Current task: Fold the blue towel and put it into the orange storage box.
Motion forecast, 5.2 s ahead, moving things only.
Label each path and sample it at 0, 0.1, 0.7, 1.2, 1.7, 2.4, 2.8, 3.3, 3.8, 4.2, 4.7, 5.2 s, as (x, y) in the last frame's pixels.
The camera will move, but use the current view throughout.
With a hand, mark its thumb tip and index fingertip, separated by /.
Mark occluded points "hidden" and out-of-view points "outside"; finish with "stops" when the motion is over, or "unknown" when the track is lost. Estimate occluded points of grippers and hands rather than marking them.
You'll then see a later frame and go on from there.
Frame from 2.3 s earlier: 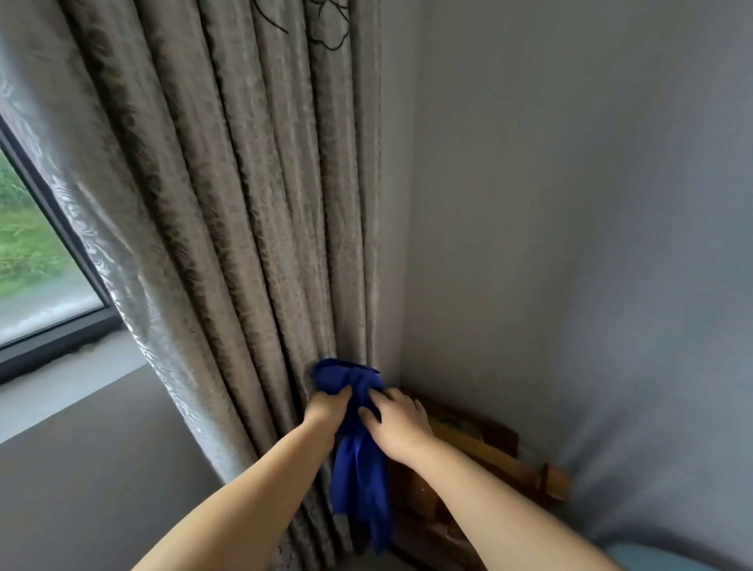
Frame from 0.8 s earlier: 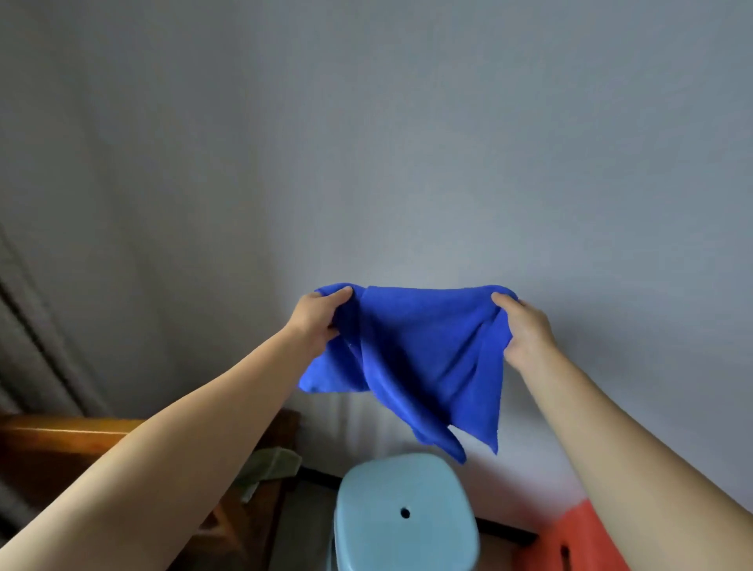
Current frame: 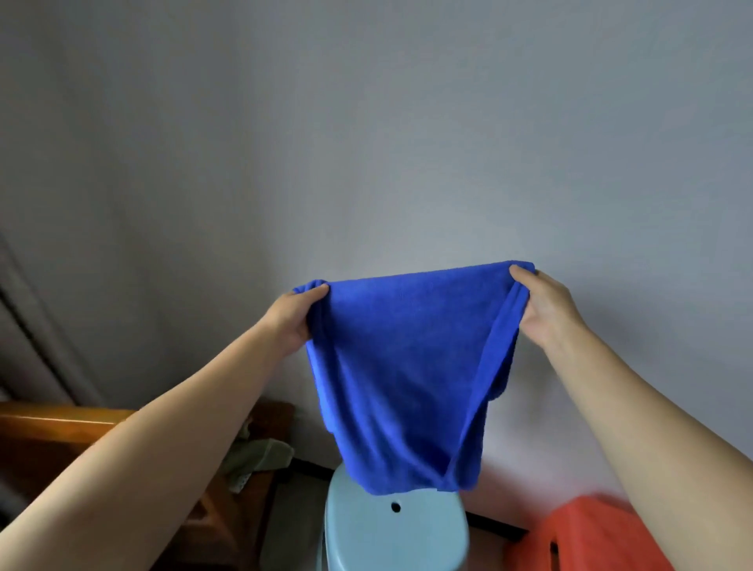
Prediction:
blue towel: (409, 371) (403, 371) (381, 382) (388, 402) (394, 401) (398, 406) (409, 376) (394, 483) (387, 537) (387, 548) (395, 506) (398, 502)
left hand: (330, 289)/(325, 291) (317, 274)/(322, 277) (311, 316)/(313, 318) (285, 329)/(295, 314) (289, 346)/(299, 345) (303, 357)/(312, 363) (319, 342)/(326, 346) (302, 493)/(313, 494) (310, 506)/(315, 507) (333, 500)/(320, 521) (341, 458)/(332, 465) (332, 474)/(327, 485)
right hand: (505, 269)/(505, 271) (502, 272)/(500, 273) (490, 314)/(487, 320) (490, 333)/(481, 320) (499, 349)/(488, 346) (508, 370)/(492, 360) (511, 356)/(502, 355) (510, 530)/(499, 531) (484, 544)/(474, 544) (456, 519)/(464, 545) (459, 495)/(463, 503) (470, 513)/(473, 523)

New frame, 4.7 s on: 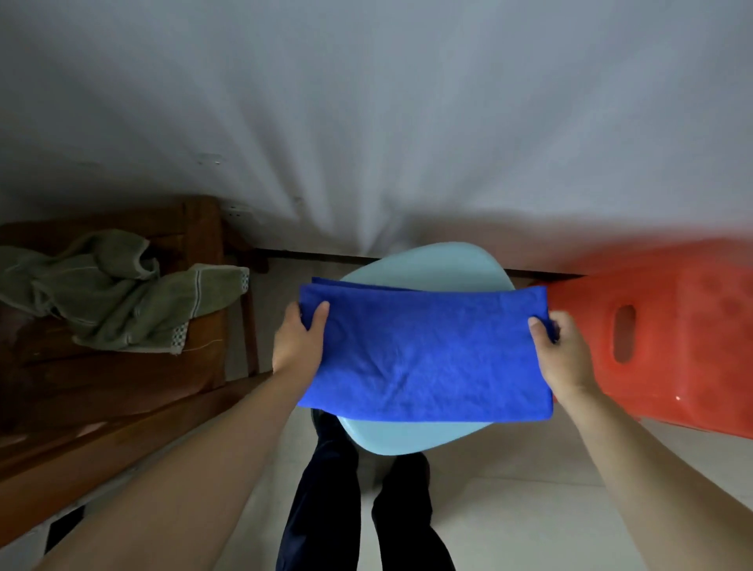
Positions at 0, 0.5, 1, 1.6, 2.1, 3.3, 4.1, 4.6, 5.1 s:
blue towel: (427, 353) (431, 345) (382, 329) (368, 329) (380, 330) hidden hidden hidden hidden
left hand: (321, 300)/(310, 304) (312, 324)/(310, 337) (299, 305)/(324, 327) (336, 296)/(323, 298) (339, 302)/(341, 304) unknown
right hand: (532, 319)/(535, 327) (548, 340)/(555, 358) (429, 309)/(434, 310) (426, 308)/(438, 303) (415, 325)/(417, 317) unknown

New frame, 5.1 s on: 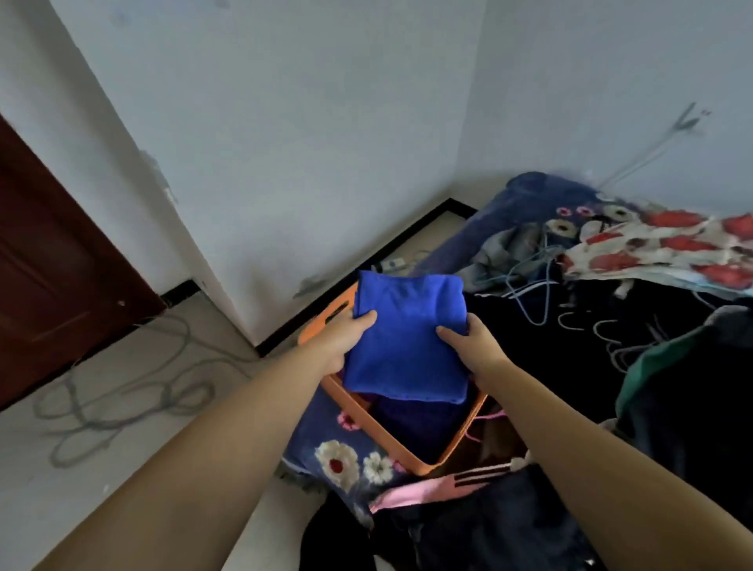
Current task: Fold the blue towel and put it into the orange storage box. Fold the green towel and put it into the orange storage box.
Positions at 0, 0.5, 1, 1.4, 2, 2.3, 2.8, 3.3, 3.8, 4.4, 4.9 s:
blue towel: (408, 337) (422, 370) (427, 397) (418, 380) (418, 380) (418, 380) (418, 380) hidden hidden hidden hidden
left hand: (378, 310)/(385, 306) (408, 351)/(411, 355) (413, 377)/(414, 382) (408, 346)/(404, 344) (395, 189)/(392, 180) (315, 171)/(308, 159) (7, 244)/outside outside unknown
right hand: (434, 329)/(442, 323) (447, 378)/(460, 380) (448, 407)/(472, 418) (447, 378)/(466, 366) (463, 187)/(472, 176) (370, 159)/(374, 138) (112, 208)/(109, 175) outside unknown

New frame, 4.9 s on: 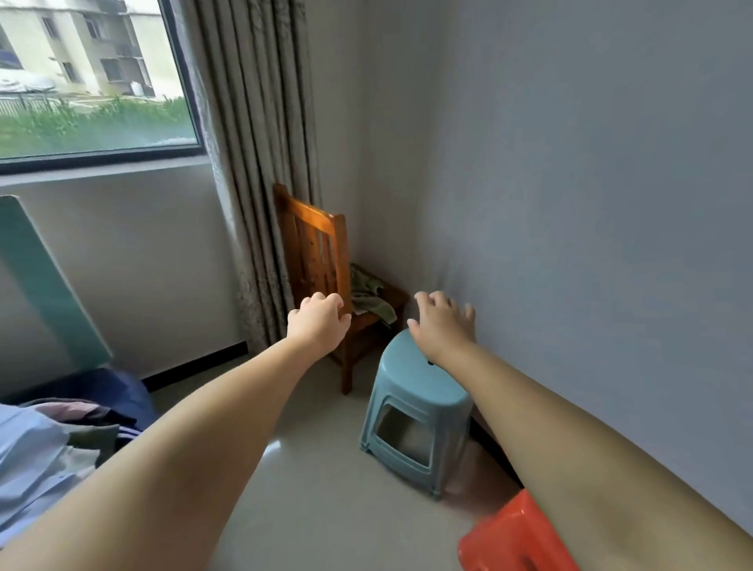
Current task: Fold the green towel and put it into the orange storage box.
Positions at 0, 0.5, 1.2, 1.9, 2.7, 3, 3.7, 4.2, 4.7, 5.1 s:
green striped towel: (368, 297) (368, 297) (368, 297) (361, 296) (379, 319) (410, 305) (441, 272) (446, 271) (449, 265) (460, 256)
left hand: (347, 311)/(339, 302) (373, 235)/(367, 232) (395, 249)/(392, 251) (373, 283)/(362, 271) (395, 301)/(391, 305) (415, 276)/(418, 278) (446, 240)/(452, 240) (450, 236)/(453, 245) (422, 203)/(421, 207) (424, 207)/(430, 217)
right hand: (413, 317)/(419, 302) (413, 238)/(419, 230) (418, 259)/(424, 260) (406, 331)/(405, 335) (406, 314)/(410, 323) (424, 272)/(412, 282) (453, 225)/(436, 241) (460, 217)/(449, 218) (499, 228)/(492, 229) (508, 222)/(499, 221)

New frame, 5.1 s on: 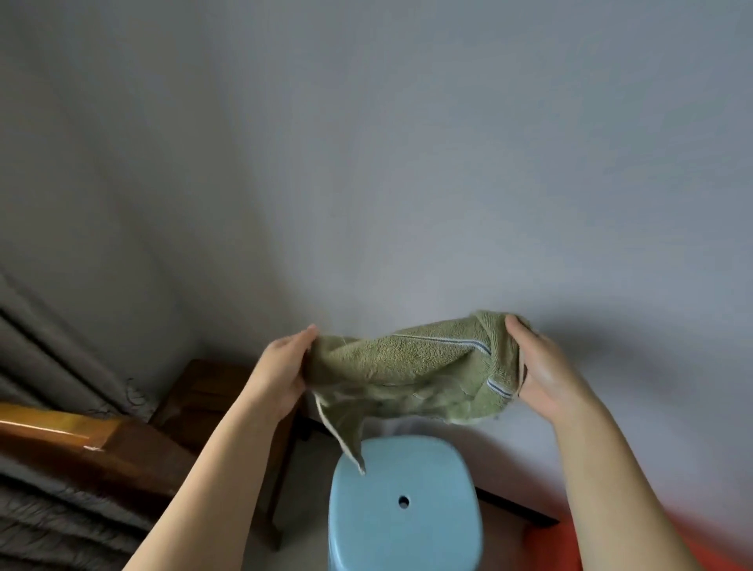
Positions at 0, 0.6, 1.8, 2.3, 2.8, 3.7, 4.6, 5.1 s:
green striped towel: (414, 377) (381, 415) (405, 390) (388, 384) (393, 391) (412, 360) (404, 512) (403, 513)
left hand: (317, 324)/(337, 339) (297, 311)/(315, 310) (298, 344)/(310, 345) (284, 327)/(282, 328) (285, 364)/(304, 357) (313, 340)/(320, 336) (335, 467)/(335, 470) (339, 520)/(332, 535)
right hand: (499, 316)/(476, 314) (500, 330)/(490, 338) (469, 305)/(465, 302) (486, 319)/(487, 312) (497, 346)/(486, 331) (524, 348)/(527, 349) (476, 476)/(477, 477) (470, 511)/(478, 522)

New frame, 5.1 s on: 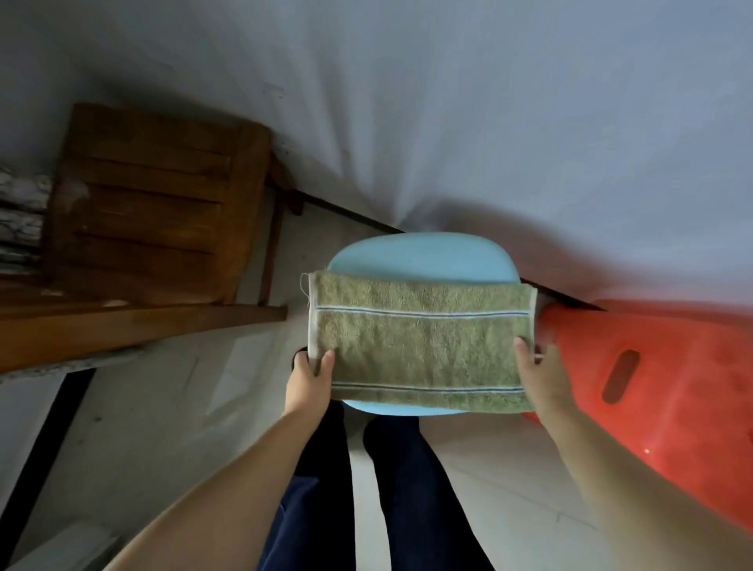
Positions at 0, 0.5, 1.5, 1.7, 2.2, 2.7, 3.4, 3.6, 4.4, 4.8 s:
green striped towel: (421, 344) (434, 336) (376, 330) (378, 331) (401, 312) (532, 382) hidden hidden hidden hidden
left hand: (331, 349)/(323, 363) (322, 331)/(318, 349) (344, 304)/(328, 312) (348, 305)/(335, 315) (373, 266)/(383, 275) (530, 278)/(519, 292) unknown
right hand: (516, 340)/(523, 350) (533, 338)/(537, 349) (419, 306)/(438, 296) (398, 319)/(405, 320) (447, 294)/(427, 295) (643, 438)/(620, 372) unknown

